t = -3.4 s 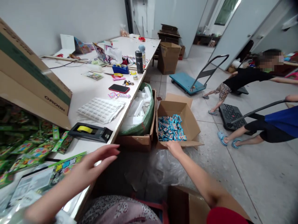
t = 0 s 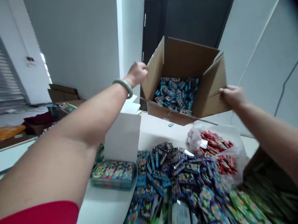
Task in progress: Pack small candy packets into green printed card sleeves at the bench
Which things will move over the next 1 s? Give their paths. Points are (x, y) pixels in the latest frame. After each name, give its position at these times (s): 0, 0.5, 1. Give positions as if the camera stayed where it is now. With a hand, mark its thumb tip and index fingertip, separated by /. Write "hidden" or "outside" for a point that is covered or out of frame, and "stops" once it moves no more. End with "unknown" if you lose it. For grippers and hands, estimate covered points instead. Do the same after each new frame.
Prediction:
cardboard box of blue candy packets: (182, 84) (155, 115) (153, 116)
right hand: (227, 87)/(218, 93) (174, 118)/(173, 116) (172, 121)/(170, 118)

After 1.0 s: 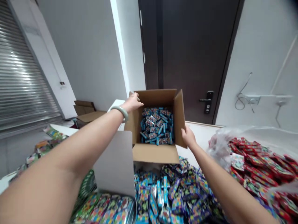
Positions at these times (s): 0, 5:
cardboard box of blue candy packets: (156, 124) (155, 133)

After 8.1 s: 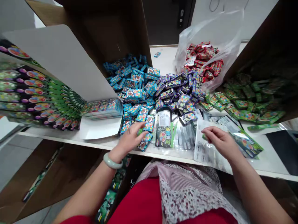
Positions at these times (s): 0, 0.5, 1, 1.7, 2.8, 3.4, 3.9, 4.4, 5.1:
green printed card sleeve: (163, 129) (163, 131) (164, 127) (161, 125) hidden hidden (188, 162) (180, 163) (177, 162)
left hand: (147, 130)/(148, 122) (167, 145)/(162, 127) (157, 118)/(157, 116) (158, 120)/(158, 113) unknown
right hand: (201, 132)/(199, 135) (162, 123)/(162, 111) (171, 111)/(170, 111) (181, 120)/(188, 102) unknown

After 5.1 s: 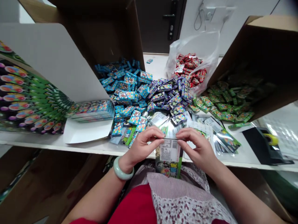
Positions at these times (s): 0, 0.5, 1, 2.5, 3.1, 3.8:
left hand: (163, 142)/(164, 140) (168, 138)/(172, 137) unknown
right hand: (179, 142)/(177, 141) (176, 130)/(172, 128) (148, 127)/(151, 131) (160, 132)/(166, 135) (178, 128)/(183, 131) (173, 129)/(176, 131)

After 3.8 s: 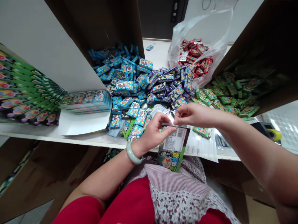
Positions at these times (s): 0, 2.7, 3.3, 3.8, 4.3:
green printed card sleeve: (173, 147) (163, 110) (160, 100) hidden hidden
plastic bag of red candy packets: (197, 56) (197, 56) (193, 56) (194, 54) (190, 63)
left hand: (176, 128)/(172, 123) (157, 120)/(160, 103) (187, 76)/(189, 68) (189, 42)/(189, 39) (178, 39)/(176, 39)
right hand: (174, 123)/(178, 124) (227, 82)/(229, 72) (204, 74)/(207, 77) (201, 42)/(201, 39) (207, 19)/(205, 18)

